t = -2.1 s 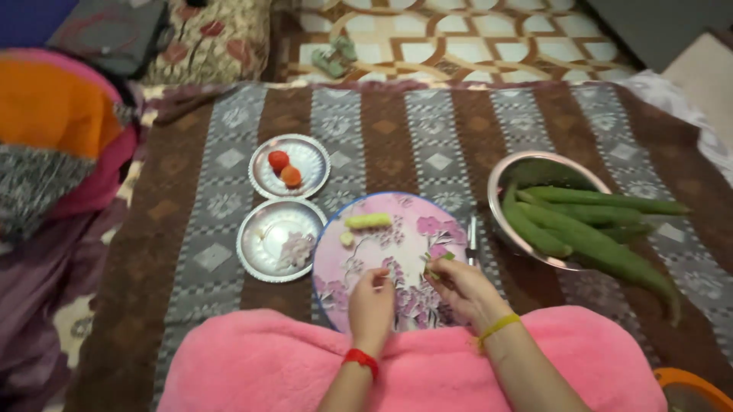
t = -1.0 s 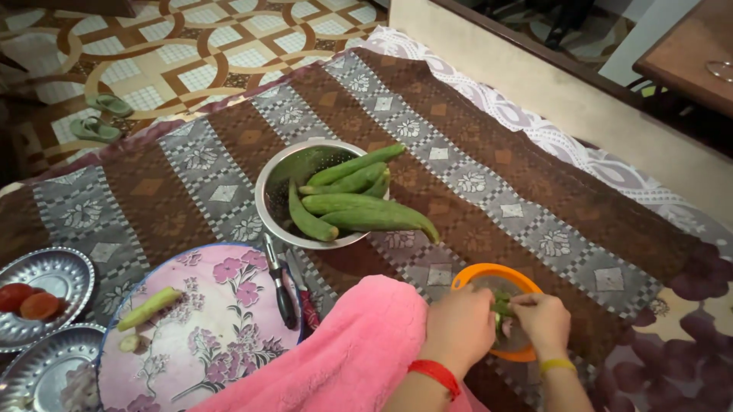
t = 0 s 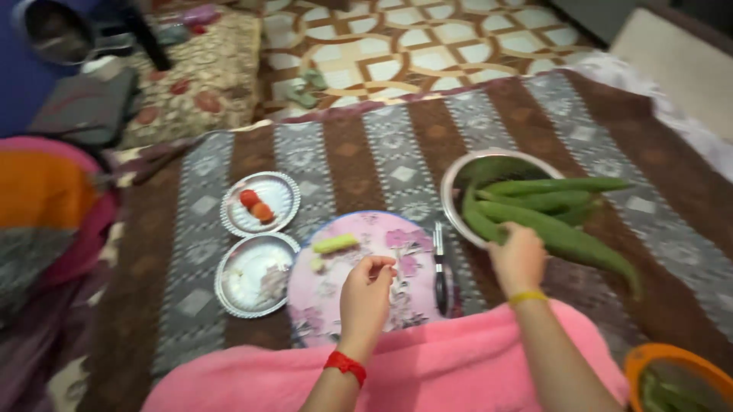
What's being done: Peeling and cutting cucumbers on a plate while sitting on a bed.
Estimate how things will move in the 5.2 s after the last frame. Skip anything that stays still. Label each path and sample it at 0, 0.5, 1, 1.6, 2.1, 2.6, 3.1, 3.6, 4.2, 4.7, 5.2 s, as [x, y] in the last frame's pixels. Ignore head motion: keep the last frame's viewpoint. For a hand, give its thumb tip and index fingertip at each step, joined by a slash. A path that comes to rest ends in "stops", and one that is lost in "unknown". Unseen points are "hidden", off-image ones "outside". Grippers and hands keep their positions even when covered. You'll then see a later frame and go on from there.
curved green cucumber: [478, 220] [385, 221] [314, 297] [324, 301] [335, 298] [348, 310] [350, 328] [331, 323] [330, 325] [336, 328] [340, 325]
black-handled knife: [440, 269] [440, 269] [440, 269] [419, 276] [338, 276] [349, 277] [370, 276] [369, 274] [373, 281] [369, 284] [365, 284]
left hand: [388, 266]/[393, 263] [331, 279]/[345, 276] [302, 283]/[317, 288] [313, 288]/[333, 294] [324, 286]/[342, 296] [343, 286]/[358, 302] [349, 293]/[360, 275] [335, 289]/[358, 268] [337, 288]/[358, 270] [340, 290]/[355, 268] [341, 286]/[351, 263]
right hand: [490, 244]/[502, 224] [408, 266]/[418, 254] [385, 273]/[395, 265] [416, 284]/[424, 268] [337, 287]/[340, 254] [333, 302]/[341, 250] [358, 283]/[363, 250] [359, 290]/[364, 248] [361, 285]/[363, 259] [361, 285]/[359, 263] [354, 286]/[354, 256]

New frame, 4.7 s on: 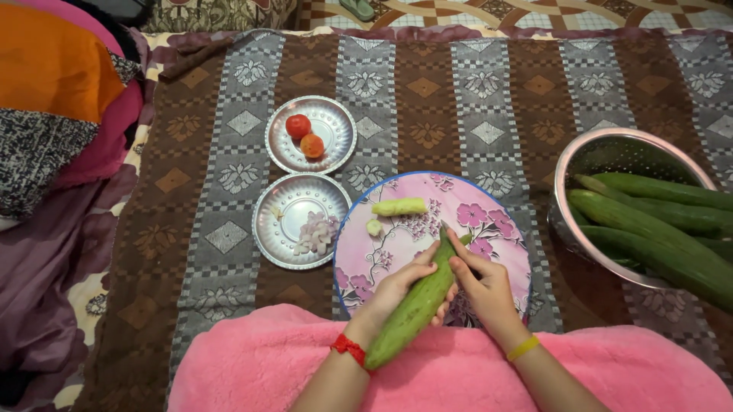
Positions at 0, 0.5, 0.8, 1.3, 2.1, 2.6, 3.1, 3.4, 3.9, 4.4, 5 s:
black-handled knife: [465, 265] [465, 267] [475, 266] [489, 260] [475, 269] [481, 272] [479, 271] [468, 276] [461, 279] [456, 278] [462, 283]
left hand: [429, 267]/[442, 240] [427, 260]/[438, 234] [428, 265]/[451, 273] [428, 267]/[455, 285] [422, 267]/[442, 284] [421, 262]/[445, 280] [425, 262]/[442, 276] [426, 265]/[442, 271] [425, 270]/[440, 265] stops
right hand: [451, 263]/[449, 235] [446, 265]/[449, 228] [447, 282]/[461, 223] [461, 271]/[482, 209] [450, 260]/[456, 229] [453, 258]/[466, 224] [444, 266]/[477, 217] [441, 266]/[460, 227] [439, 266]/[447, 234] stops

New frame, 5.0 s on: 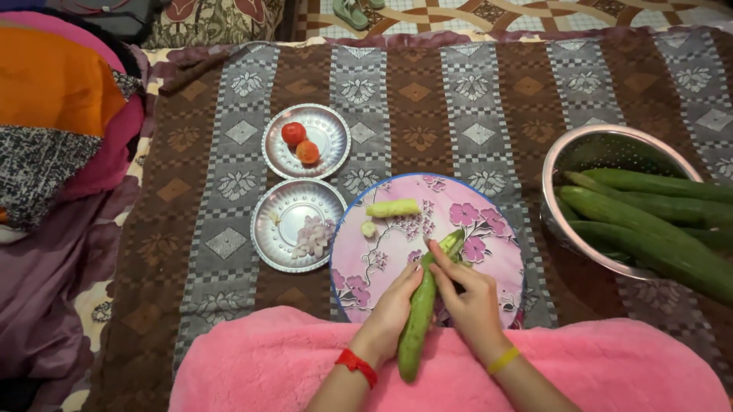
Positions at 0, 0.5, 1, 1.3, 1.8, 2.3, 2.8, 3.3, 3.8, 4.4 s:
curved green cucumber: [420, 307] [411, 307] [413, 313] [416, 309] [411, 307] [411, 308] [409, 303] [397, 252] [373, 239] [374, 244]
black-handled knife: [456, 285] [455, 279] [454, 284] [446, 289] [478, 265] [460, 275] [480, 266] [475, 280] [470, 280] [427, 286]
left hand: [417, 268]/[434, 266] [407, 262]/[430, 276] [410, 266]/[433, 281] [409, 270]/[427, 275] [406, 264]/[434, 275] [412, 272]/[434, 285] [408, 268]/[432, 277] [387, 261]/[418, 241] [372, 243]/[386, 236] [360, 226]/[396, 223]
right hand: [432, 269]/[437, 238] [428, 276]/[444, 229] [436, 270]/[438, 237] [430, 275]/[427, 244] [442, 263]/[472, 212] [438, 265]/[445, 232] [453, 259]/[472, 217] [467, 247]/[479, 222] [461, 253]/[468, 222] [395, 311]/[397, 239]

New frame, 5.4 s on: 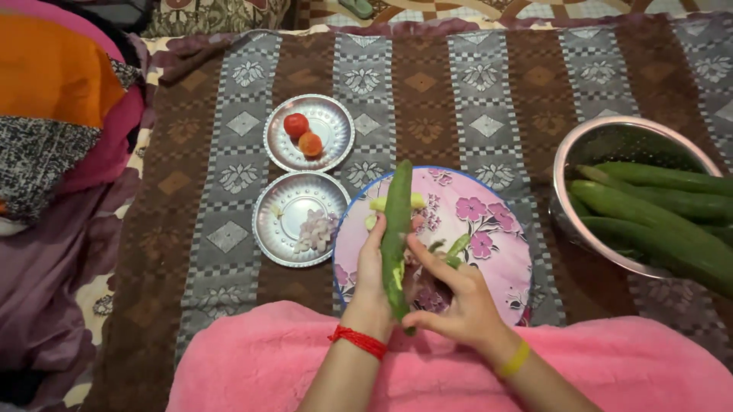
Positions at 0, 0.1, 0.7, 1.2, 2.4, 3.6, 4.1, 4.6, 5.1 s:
curved green cucumber: [395, 240] [397, 243] [407, 244] [391, 240] [404, 244] [371, 238] [367, 253] [366, 252] [359, 249]
black-handled knife: [438, 283] [432, 279] [432, 292] [431, 304] [433, 293] [465, 278] [464, 283] [460, 277] [447, 266]
left hand: [380, 210]/[420, 215] [383, 219]/[419, 225] [395, 218]/[416, 232] [375, 219]/[393, 223] [387, 222]/[412, 225] [362, 239]/[381, 235] [374, 257]/[376, 249] [372, 256]/[374, 247] [355, 244]/[362, 232]
right hand: [402, 321]/[414, 235] [403, 337]/[406, 235] [403, 338]/[400, 264] [405, 313]/[404, 277] [401, 316]/[404, 262] [464, 248]/[472, 223] [461, 250]/[453, 242] [453, 268]/[458, 237] [440, 270]/[451, 233]

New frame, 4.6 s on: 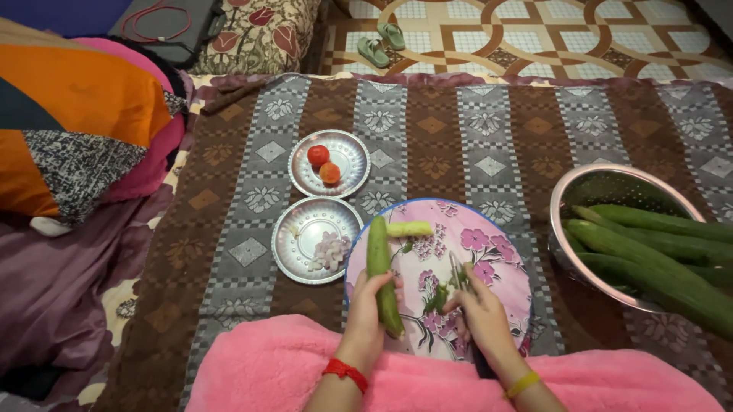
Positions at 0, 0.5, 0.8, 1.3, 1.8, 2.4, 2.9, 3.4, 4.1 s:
curved green cucumber: [380, 272] [374, 268] [377, 259] [430, 285] [390, 260] [389, 257] [389, 260] [408, 260] [391, 256]
black-handled knife: [467, 303] [455, 291] [469, 294] [492, 294] [478, 294] [413, 290] [409, 310] [427, 285] [440, 315]
left hand: [386, 276]/[388, 269] [372, 263]/[377, 253] [390, 264]/[382, 250] [440, 306]/[427, 246] [396, 261]/[395, 251] [377, 251]/[401, 245] [378, 248]/[402, 248] [400, 246]/[419, 256] [389, 234]/[392, 228]
right hand: [461, 294]/[467, 265] [448, 295]/[460, 260] [451, 278]/[456, 277] [482, 260]/[485, 263] [462, 288]/[461, 237] [386, 330]/[385, 267] [382, 331]/[372, 303] [393, 324]/[393, 267] [416, 314]/[414, 277]

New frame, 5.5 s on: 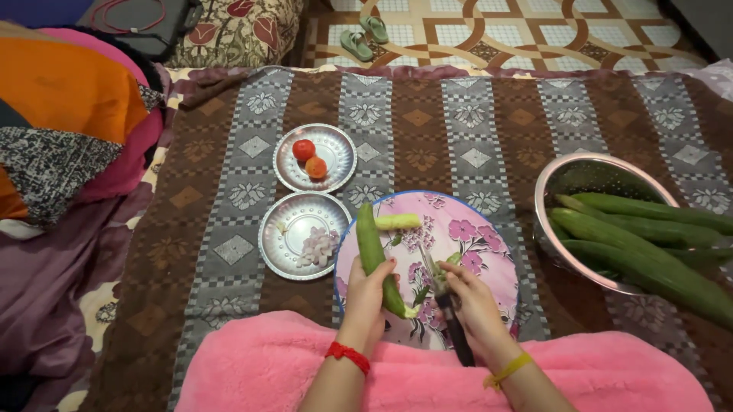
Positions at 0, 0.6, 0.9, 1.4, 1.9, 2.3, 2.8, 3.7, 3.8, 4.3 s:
curved green cucumber: [376, 261] [378, 264] [376, 265] [371, 263] [376, 259] [383, 262] [383, 275] [401, 272] stops
black-handled knife: [444, 302] [453, 305] [445, 306] [453, 301] [464, 302] [414, 290] [403, 313] [422, 296] [422, 306] [424, 281]
left hand: [391, 261]/[384, 254] [394, 261]/[387, 255] [386, 259]/[383, 251] [386, 259]/[378, 247] [370, 257]/[380, 248] [376, 253]/[386, 263] [381, 252]/[393, 261] [389, 261]/[394, 249] [384, 262]/[399, 260] [382, 256]/[407, 252]
right hand: [449, 275]/[440, 268] [453, 271]/[452, 282] [427, 293]/[420, 296] [427, 299]/[429, 295] [449, 285]/[447, 261] [384, 324]/[379, 269] [385, 331]/[364, 309] [398, 315]/[385, 281] [403, 320]/[382, 296] [389, 318]/[395, 254]

